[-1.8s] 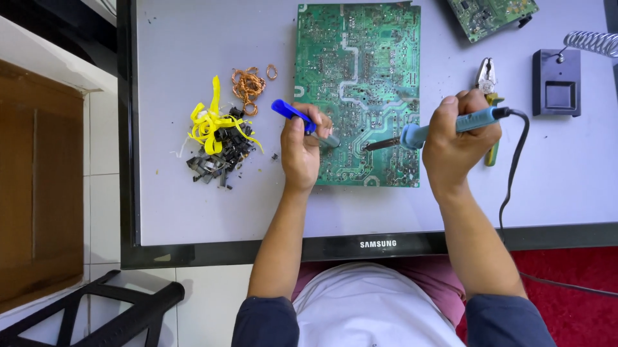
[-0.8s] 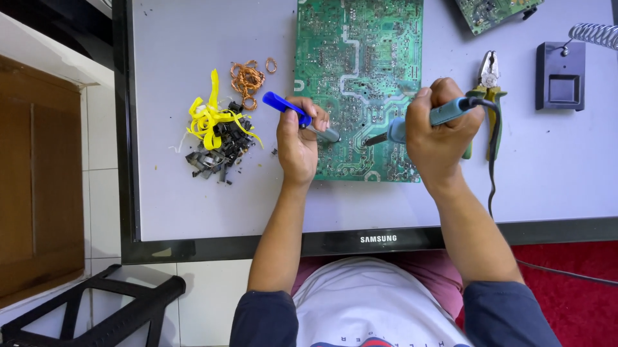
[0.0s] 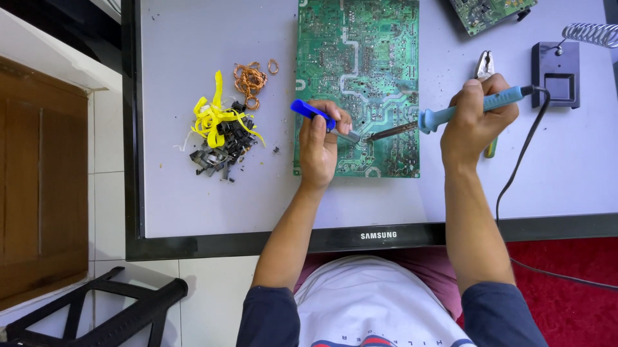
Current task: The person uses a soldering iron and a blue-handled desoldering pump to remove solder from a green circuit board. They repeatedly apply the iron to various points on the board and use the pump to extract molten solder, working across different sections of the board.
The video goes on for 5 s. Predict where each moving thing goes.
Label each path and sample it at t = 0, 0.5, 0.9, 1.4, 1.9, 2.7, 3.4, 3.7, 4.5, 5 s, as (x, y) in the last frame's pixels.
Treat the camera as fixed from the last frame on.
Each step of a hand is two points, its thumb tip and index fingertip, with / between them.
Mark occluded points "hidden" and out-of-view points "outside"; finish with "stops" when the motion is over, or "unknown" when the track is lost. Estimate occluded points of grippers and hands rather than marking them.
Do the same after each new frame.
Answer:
light blue soldering iron: (442, 117) (460, 122) (469, 121) (468, 121) (468, 115) (426, 90) (439, 90) (444, 92) (429, 95) (431, 98)
blue and silver desoldering pump: (329, 123) (343, 122) (341, 121) (319, 132) (322, 118) (281, 121) (285, 124) (266, 100) (287, 108) (287, 108)
left hand: (321, 117)/(336, 119) (355, 126)/(361, 120) (355, 122)/(358, 118) (302, 130)/(329, 146) (325, 119)/(339, 122) (268, 93)/(285, 94) (281, 99)/(294, 103) (260, 95)/(271, 85) (283, 101)/(298, 106) (283, 103)/(299, 108)
right hand: (474, 85)/(473, 112) (495, 91)/(490, 120) (511, 93)/(504, 119) (508, 90)/(504, 115) (514, 83)/(503, 109) (471, 72)/(444, 89) (489, 68)/(458, 87) (496, 70)/(464, 89) (466, 76)/(454, 90) (468, 77)/(453, 94)

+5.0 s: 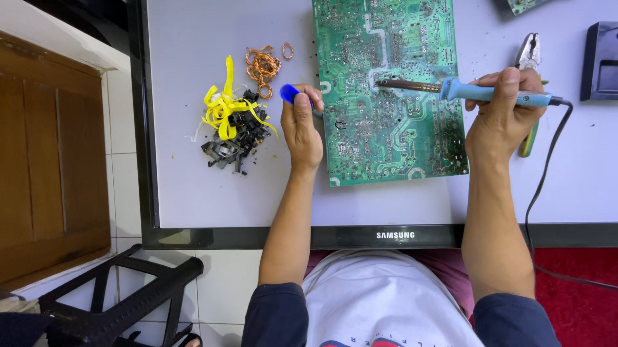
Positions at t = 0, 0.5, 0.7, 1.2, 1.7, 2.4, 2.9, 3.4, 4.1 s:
blue and silver desoldering pump: (303, 102) (303, 101) (303, 102) (303, 103) (304, 102) (305, 47) (310, 55) stops
left hand: (299, 98)/(317, 102) (299, 98)/(317, 102) (299, 99)/(317, 103) (299, 99)/(317, 102) (299, 98)/(317, 101) (310, 37)/(301, 22) (314, 48)/(308, 40) (315, 51)/(310, 43) (319, 53)/(313, 46)
right hand: (514, 70)/(491, 88) (502, 73)/(482, 88) (502, 73)/(481, 86) (505, 74)/(482, 90) (504, 74)/(482, 89) (493, 72)/(484, 87) (495, 74)/(475, 85) (485, 74)/(474, 87) (501, 71)/(486, 83)

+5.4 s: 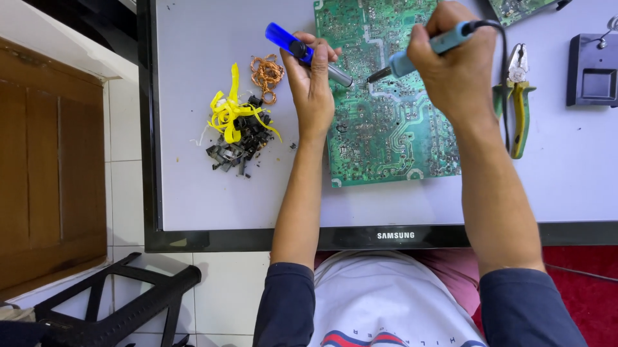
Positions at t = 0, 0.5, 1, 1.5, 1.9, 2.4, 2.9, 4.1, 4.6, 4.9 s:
light blue soldering iron: (413, 59) (437, 69) (447, 84) (460, 89) (453, 87) (449, 87) (447, 85) (448, 87) (439, 85) (430, 93)
blue and silver desoldering pump: (313, 58) (320, 52) (323, 55) (339, 58) (328, 71) (332, 69) (331, 67) (320, 68) stops
left hand: (321, 49)/(314, 40) (330, 45)/(325, 36) (332, 50)/(327, 40) (344, 49)/(342, 43) (313, 67)/(333, 65) (330, 62)/(347, 65) (328, 60)/(346, 62) (313, 60)/(329, 62) stops
right hand: (416, 30)/(431, 50) (446, 42)/(452, 64) (464, 60)/(466, 80) (489, 63)/(483, 85) (480, 64)/(473, 81) (476, 64)/(468, 81) (478, 65)/(469, 83) (479, 66)/(470, 83) (468, 66)/(459, 82) (442, 83)/(445, 95)

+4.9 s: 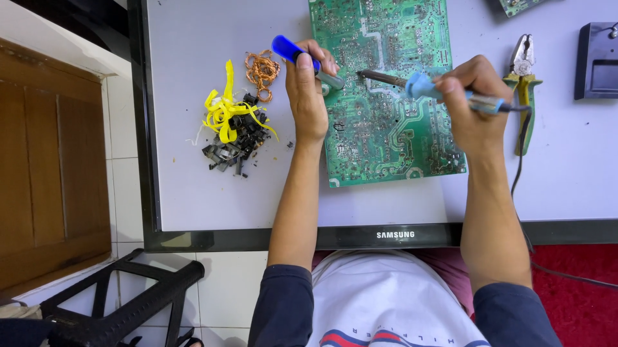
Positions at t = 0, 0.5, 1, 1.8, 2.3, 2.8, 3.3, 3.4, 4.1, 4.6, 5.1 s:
light blue soldering iron: (432, 89) (423, 98) (440, 81) (424, 30) (454, 81) (464, 81) (435, 79) (432, 79) (433, 82) (438, 79) (438, 79)
blue and silver desoldering pump: (311, 65) (309, 66) (308, 64) (297, 52) (325, 44) (334, 44) (310, 79) (312, 77) (312, 68) stops
left hand: (305, 58)/(322, 60) (297, 56)/(315, 58) (299, 55)/(316, 58) (278, 44)/(299, 43) (313, 34)/(333, 34) (348, 36)/(349, 35) (278, 68)/(316, 86) (284, 65)/(319, 86) (310, 59)/(325, 63) (303, 59)/(317, 63) (302, 60)/(317, 63)
right hand: (444, 79)/(447, 91) (422, 99)/(426, 106) (467, 56)/(450, 78) outside/(434, 3) (483, 48)/(467, 72) (496, 49)/(480, 68) (461, 50)/(446, 72) (457, 50)/(442, 74) (453, 57)/(444, 78) (467, 50)/(454, 70) (469, 50)/(452, 70)

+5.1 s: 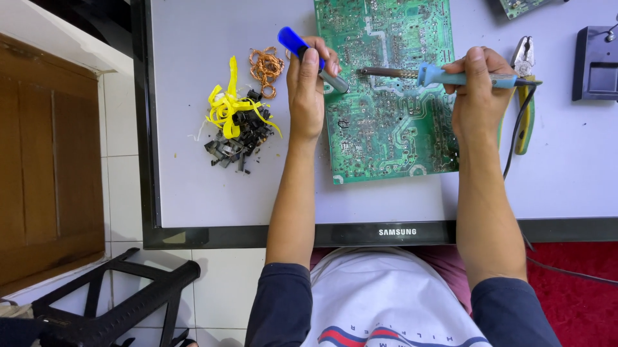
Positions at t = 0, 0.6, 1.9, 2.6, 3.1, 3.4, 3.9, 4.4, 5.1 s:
light blue soldering iron: (443, 77) (442, 76) (411, 77) (415, 56) (448, 85) (452, 90) (444, 89) (432, 91) (430, 95)
blue and silver desoldering pump: (317, 63) (318, 63) (318, 62) (308, 41) (324, 43) (341, 55) (320, 73) (317, 66) (298, 60)
left hand: (313, 54)/(326, 58) (313, 54)/(327, 58) (314, 53)/(326, 58) (320, 36)/(311, 23) (337, 38)/(332, 28) (356, 52)/(355, 49) (300, 61)/(327, 72) (313, 54)/(325, 60) (285, 53)/(300, 54)
right hand: (475, 49)/(457, 69) (474, 49)/(456, 66) (393, 66)/(417, 87) (399, 22)/(413, 62) (470, 56)/(453, 76) (475, 60)/(455, 78) (475, 61)/(457, 82) (456, 64)/(440, 83) (450, 82)/(433, 90)

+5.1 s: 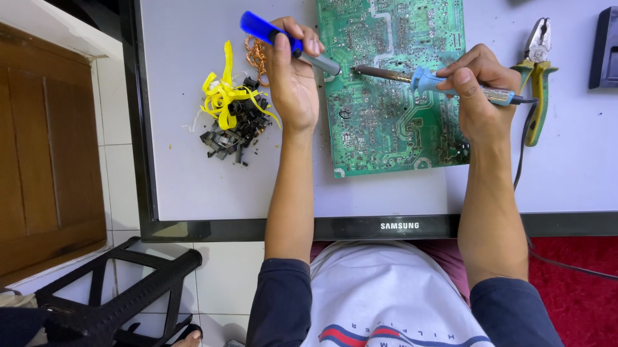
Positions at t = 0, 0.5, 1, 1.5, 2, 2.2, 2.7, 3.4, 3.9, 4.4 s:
light blue soldering iron: (437, 84) (441, 80) (440, 78) (452, 77) (457, 78) (449, 79) (443, 84) (448, 82) (448, 81) (453, 79)
blue and silver desoldering pump: (295, 47) (304, 47) (310, 46) (315, 45) (330, 42) (321, 48) (319, 65) (323, 52) (312, 50) (312, 51)
left hand: (281, 39)/(298, 40) (293, 40)/(308, 39) (300, 40)/(315, 38) (306, 38)/(318, 37) (344, 38)/(346, 37) (332, 40)/(334, 32) (294, 58)/(329, 78) (321, 47)/(341, 51) (306, 42)/(321, 48) (306, 43)/(322, 49)
right hand: (459, 70)/(440, 79) (470, 48)/(452, 74) (472, 53)/(460, 77) (482, 52)/(473, 72) (491, 48)/(479, 76) (481, 50)/(465, 73) (472, 56)/(450, 75) (476, 54)/(457, 70) (480, 52)/(461, 72) (484, 49)/(469, 68)

